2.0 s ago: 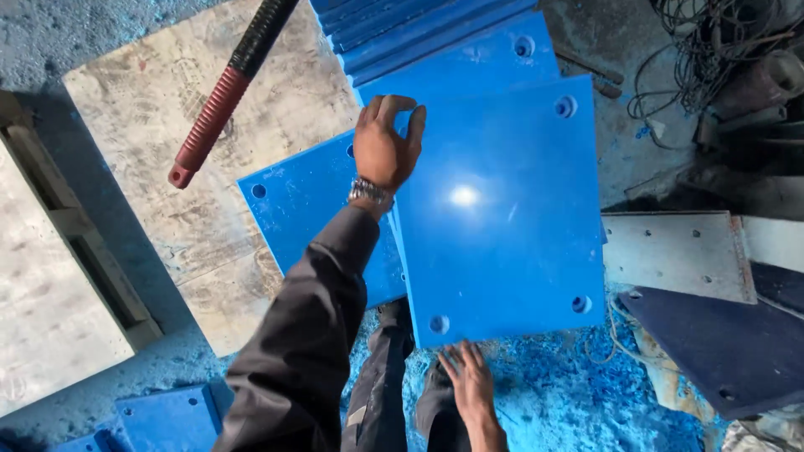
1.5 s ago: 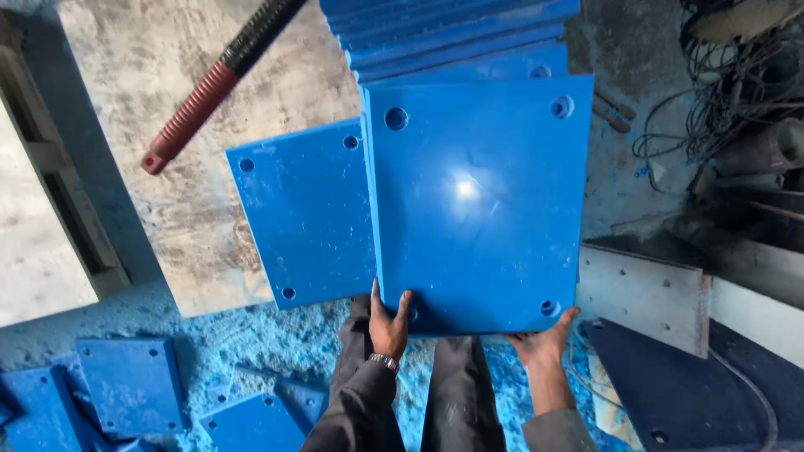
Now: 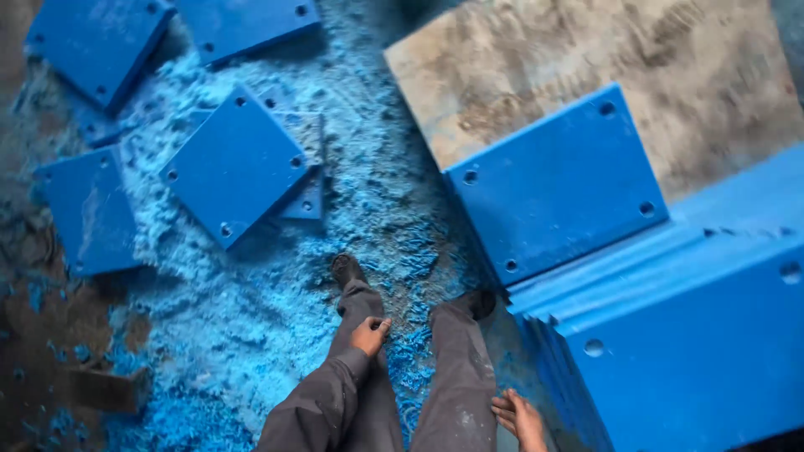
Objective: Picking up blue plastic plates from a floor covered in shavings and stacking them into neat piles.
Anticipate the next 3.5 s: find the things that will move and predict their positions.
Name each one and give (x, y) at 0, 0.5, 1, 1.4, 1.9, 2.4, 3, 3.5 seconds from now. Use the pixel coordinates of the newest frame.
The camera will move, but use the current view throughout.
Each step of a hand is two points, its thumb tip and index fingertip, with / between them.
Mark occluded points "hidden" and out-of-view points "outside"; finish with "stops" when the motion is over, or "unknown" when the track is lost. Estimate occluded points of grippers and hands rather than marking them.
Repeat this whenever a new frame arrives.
blue plastic plate with four holes: (90, 211) (90, 211) (90, 211) (90, 211) (90, 211) (90, 220) (15, 235) (111, 172)
left hand: (390, 318)/(386, 322) (272, 307)/(278, 308) (220, 301)/(227, 304) (186, 286)/(194, 287) (149, 269)/(157, 273) (97, 263)/(108, 275) (31, 283)/(43, 294) (39, 284)/(48, 280)
right hand: (511, 388)/(502, 391) (405, 269)/(407, 273) (306, 191)/(318, 198) (226, 176)/(243, 179) (150, 242)/(165, 245) (116, 277)/(131, 278) (25, 280)/(40, 276) (123, 252)/(134, 243)

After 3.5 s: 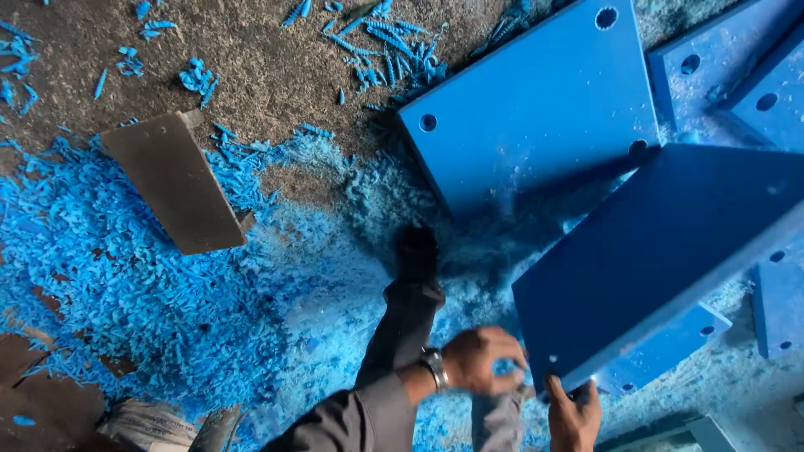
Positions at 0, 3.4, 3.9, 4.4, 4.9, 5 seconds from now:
blue plastic plate with four holes: (653, 264) hidden hidden outside outside outside
right hand: (551, 372)/(562, 371) outside outside outside outside outside

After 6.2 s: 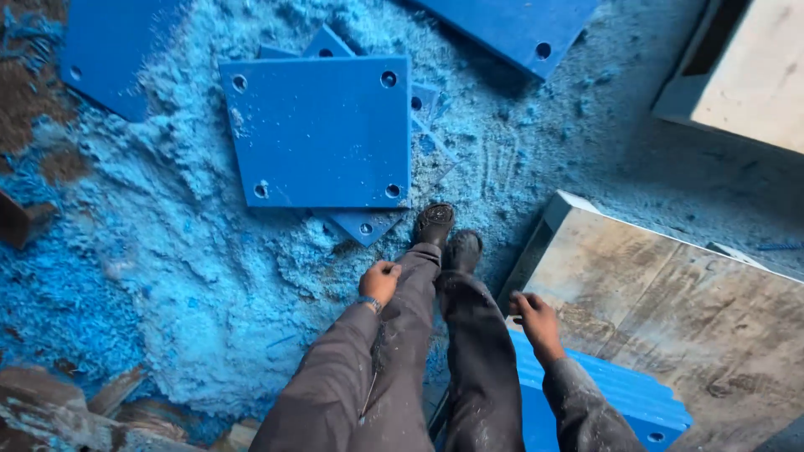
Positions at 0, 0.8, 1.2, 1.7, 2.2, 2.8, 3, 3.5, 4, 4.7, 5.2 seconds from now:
blue plastic plate with four holes: (320, 132) (320, 132) (322, 166) (289, 200) (211, 270) (126, 206) (201, 187) (322, 209) (366, 221) (370, 183) (413, 298)
blue plastic plate with four holes: (430, 157) (426, 158) (428, 161) (390, 140) (449, 135) (452, 112) (432, 61) (544, 194) outside outside outside
left hand: (399, 266)/(394, 265) (370, 232)/(354, 236) (373, 231)/(344, 237) (280, 294)/(279, 289) (181, 310)/(180, 319) (133, 243)/(102, 238) (218, 263)/(187, 251) (278, 287)/(260, 262) (275, 280)/(266, 243) (273, 197)/(291, 197) unknown
right hand: (517, 294)/(512, 298) (440, 165)/(451, 157) (437, 169)/(451, 161) (446, 153)/(469, 149) (475, 137)/(524, 102) (469, 160)/(485, 143) (461, 138)/(469, 130) (611, 289)/(676, 296) outside outside (357, 353)/(324, 331)

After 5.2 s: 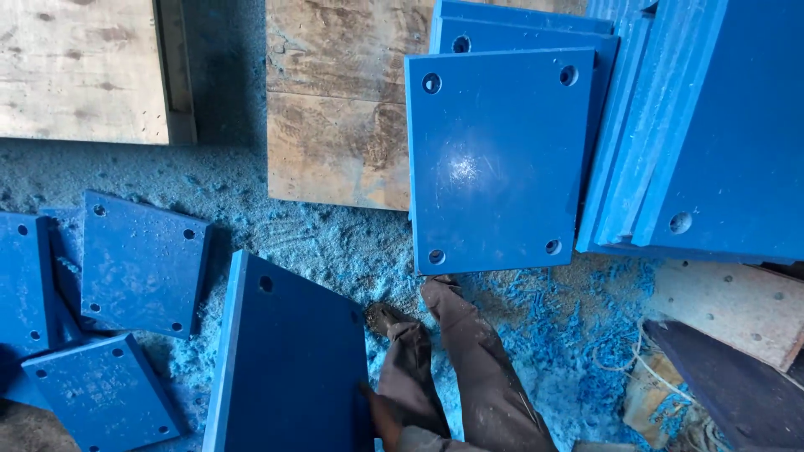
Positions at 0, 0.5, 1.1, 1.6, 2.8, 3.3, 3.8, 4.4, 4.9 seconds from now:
blue plastic plate with four holes: (295, 358) (405, 289) (507, 152) (526, 124) (505, 183) (505, 183) hidden hidden hidden
right hand: (360, 392)/(357, 409) (502, 252)/(498, 250) (513, 284)/(511, 292) (531, 244)/(518, 241) (559, 324)/(557, 320) (455, 301)/(461, 297) (270, 156)/(286, 165) (39, 135)/(72, 141) outside

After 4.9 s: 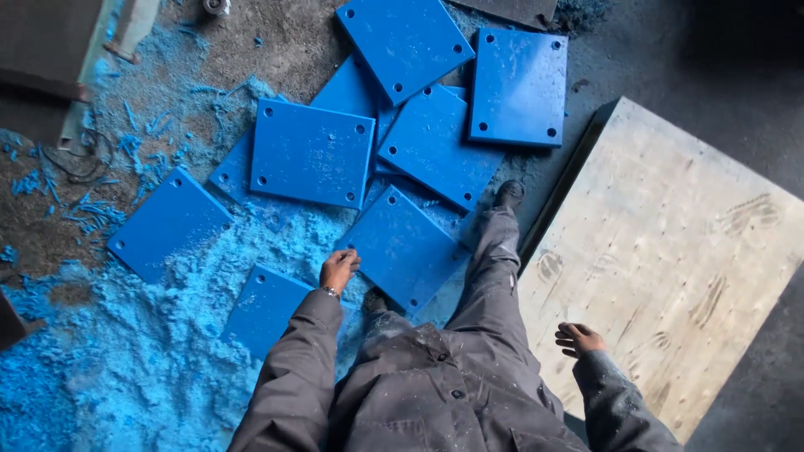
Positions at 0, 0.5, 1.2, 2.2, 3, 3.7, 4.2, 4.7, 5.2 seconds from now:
blue plastic plate with four holes: (404, 44) (404, 44) (423, 57) (398, 82) (398, 82) (398, 82) (398, 82) (398, 82) (442, 80)
blue plastic plate with four holes: (518, 88) (518, 88) (518, 88) (518, 88) (518, 78) (457, 106) (447, 121) (412, 110) (418, 121)
left hand: (354, 252)/(354, 252) (468, 199)/(467, 198) (476, 145)/(472, 142) (445, 148)/(448, 153) (457, 149)/(459, 155) (433, 138)/(422, 154) (408, 147)/(407, 163) (384, 155)/(378, 166) (394, 160)/(393, 167)
right hand: (567, 321)/(562, 323) (547, 161)/(549, 167) (404, 96)/(395, 76) (419, 161)/(417, 153) (490, 116)/(489, 127) (491, 169)/(499, 177) (505, 146)/(500, 168) (480, 123)/(486, 134) (476, 110)/(480, 124)

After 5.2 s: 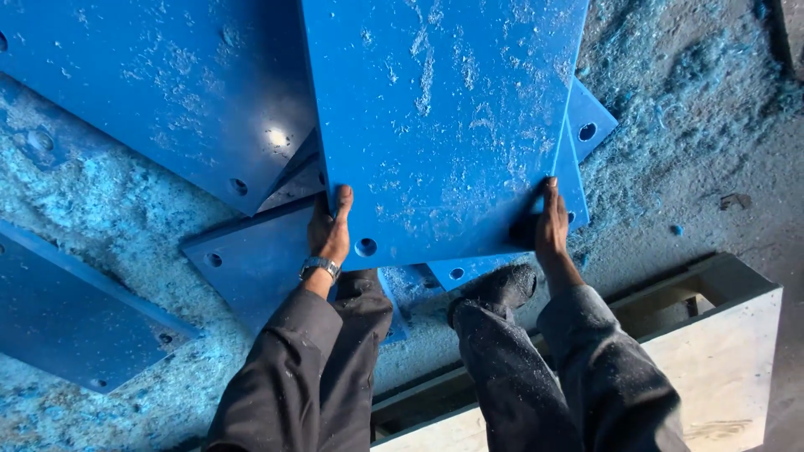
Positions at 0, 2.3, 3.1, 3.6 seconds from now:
blue plastic plate with four holes: (440, 119) outside outside outside
left hand: (347, 195)/(342, 189) outside outside outside
right hand: (556, 183)/(539, 195) outside outside outside

